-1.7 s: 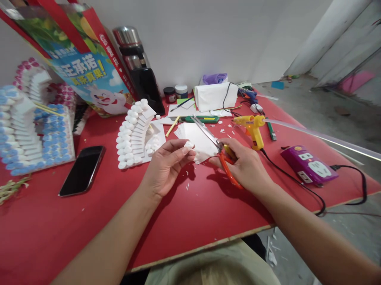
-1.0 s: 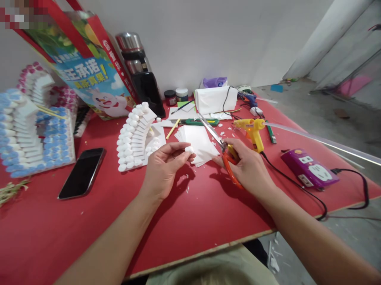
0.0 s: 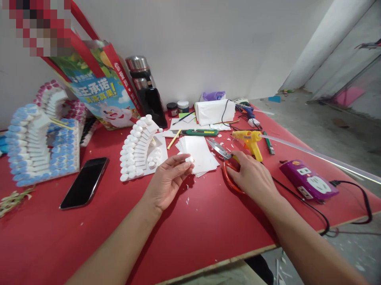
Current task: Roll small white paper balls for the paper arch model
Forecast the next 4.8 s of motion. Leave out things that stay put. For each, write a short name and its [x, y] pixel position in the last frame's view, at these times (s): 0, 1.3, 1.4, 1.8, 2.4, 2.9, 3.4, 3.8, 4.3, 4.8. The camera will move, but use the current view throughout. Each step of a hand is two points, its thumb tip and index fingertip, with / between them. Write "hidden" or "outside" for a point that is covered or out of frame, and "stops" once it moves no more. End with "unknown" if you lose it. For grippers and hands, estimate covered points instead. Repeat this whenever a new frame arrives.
scissors with red and yellow handles: [230, 159] [214, 166] [211, 168] [211, 168] [211, 169] [212, 172] [221, 164] [221, 164] [228, 156] [226, 158]
small white paper ball: [190, 161] [186, 159] [185, 161] [185, 162] [186, 161] [187, 159] [189, 159] [189, 160] [194, 167] [198, 169]
left hand: [190, 164]/[187, 157] [189, 161]/[183, 158] [190, 162]/[183, 158] [190, 163]/[184, 158] [190, 163]/[184, 160] [191, 163]/[183, 158] [188, 161]/[189, 154] [187, 162]/[189, 161] [196, 170]/[196, 162] [202, 173]/[199, 167]
right hand: [229, 164]/[232, 156] [208, 183]/[214, 161] [207, 185]/[212, 163] [206, 184]/[211, 164] [208, 181]/[213, 166] [210, 183]/[213, 171] [212, 173]/[221, 163] [213, 171]/[222, 163] [230, 165]/[233, 155] [225, 163]/[227, 163]

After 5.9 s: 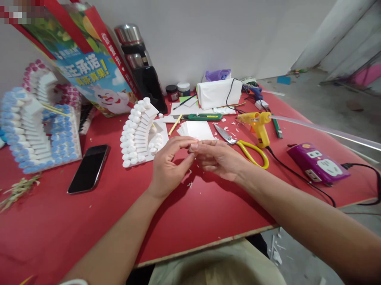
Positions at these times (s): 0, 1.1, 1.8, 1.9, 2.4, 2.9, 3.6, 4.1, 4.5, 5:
small white paper ball: [193, 146] [159, 135] hidden hidden hidden hidden hidden hidden hidden hidden
left hand: [196, 153]/[200, 146] [160, 138]/[164, 131] [164, 144]/[167, 145] [165, 144]/[168, 143] [177, 146]/[187, 143] [170, 145]/[183, 145] [177, 146]/[185, 146] [181, 147]/[188, 147] stops
right hand: [192, 146]/[201, 153] [200, 135]/[201, 140] [195, 142]/[198, 145] [195, 142]/[197, 144] [201, 145]/[199, 139] [199, 148]/[191, 146] [200, 156]/[201, 154] [202, 153]/[202, 153] [205, 153]/[205, 154] [196, 156]/[202, 152]

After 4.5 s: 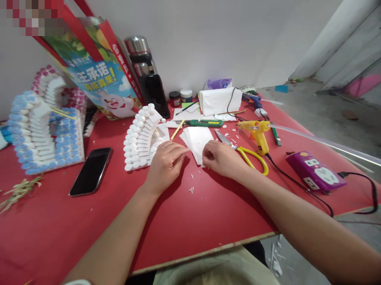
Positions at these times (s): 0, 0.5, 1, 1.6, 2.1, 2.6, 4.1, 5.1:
white tissue paper sheet: [199, 139] [199, 139] [199, 139] [201, 142] [201, 142] [209, 151] [201, 167] [206, 165]
left hand: [184, 154]/[191, 153] [186, 153]/[192, 153] [185, 154]/[191, 153] [186, 154]/[192, 153] [185, 154]/[192, 153] [187, 149]/[175, 127] [186, 149]/[185, 149] [177, 144]/[190, 150]
right hand: [207, 158]/[207, 160] [198, 161]/[204, 158] [201, 156]/[206, 159] [208, 156]/[206, 161] [209, 157]/[207, 159] [227, 129]/[228, 138] [200, 160]/[198, 157] [207, 149]/[202, 151]

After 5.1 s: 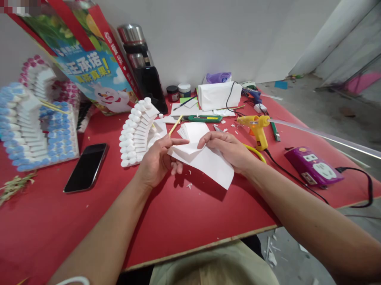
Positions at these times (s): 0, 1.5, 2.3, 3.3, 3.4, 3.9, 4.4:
white tissue paper sheet: [204, 161] [206, 165] [202, 165] [205, 167] [205, 169] [212, 164] [213, 164]
left hand: [174, 139]/[188, 145] [191, 152]/[194, 155] [186, 148]/[190, 149] [189, 151]/[188, 153] [189, 151]/[189, 152] [183, 152]/[191, 150] [190, 156]/[190, 156]
right hand: [205, 144]/[200, 147] [196, 157]/[196, 148] [201, 149]/[193, 140] [198, 153]/[193, 147] [196, 156]/[192, 151] [206, 150]/[201, 149] [209, 147]/[202, 147]

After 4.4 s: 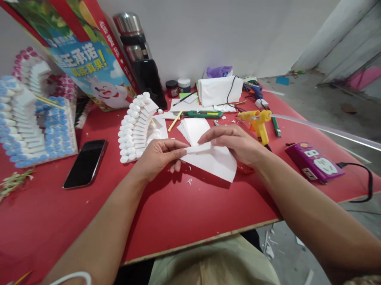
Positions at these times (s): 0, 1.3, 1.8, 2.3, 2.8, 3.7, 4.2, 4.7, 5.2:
white tissue paper sheet: [213, 160] [196, 163] [191, 154] [210, 173] [220, 177] [224, 174] [226, 173] [223, 168] [223, 174]
left hand: [189, 152]/[190, 152] [169, 142]/[173, 139] [166, 140]/[169, 135] [180, 148]/[183, 145] [191, 154]/[194, 155] [194, 155]/[191, 153] [194, 150]/[192, 151] [189, 147]/[187, 147] [191, 150]/[187, 159]
right hand: [209, 143]/[201, 143] [215, 140]/[207, 133] [207, 152]/[204, 148] [206, 131]/[203, 139] [192, 159]/[195, 165] [194, 153]/[198, 162] [194, 150]/[200, 158] [191, 147]/[200, 150] [193, 154]/[197, 160]

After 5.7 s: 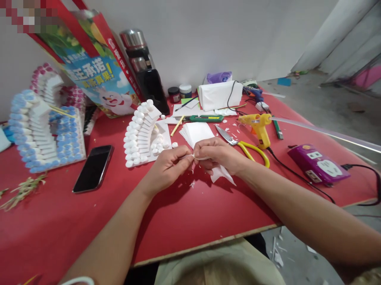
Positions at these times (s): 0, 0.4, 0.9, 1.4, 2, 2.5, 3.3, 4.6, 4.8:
white tissue paper sheet: [220, 172] [222, 173] [224, 173] [224, 176] [187, 155] [222, 178] [214, 179] [213, 173] [211, 174]
left hand: [193, 156]/[190, 170] [196, 159]/[192, 171] [195, 156]/[189, 169] [194, 161]/[190, 167] [188, 153]/[186, 166] [194, 155]/[186, 166] [188, 156]/[186, 163] [194, 150]/[199, 151] [193, 152]/[197, 153]
right hand: [195, 155]/[199, 161] [195, 159]/[201, 167] [195, 159]/[201, 165] [199, 159]/[203, 163] [197, 157]/[196, 162] [199, 153]/[205, 162] [196, 155]/[205, 162] [197, 149]/[206, 158] [194, 150]/[207, 159]

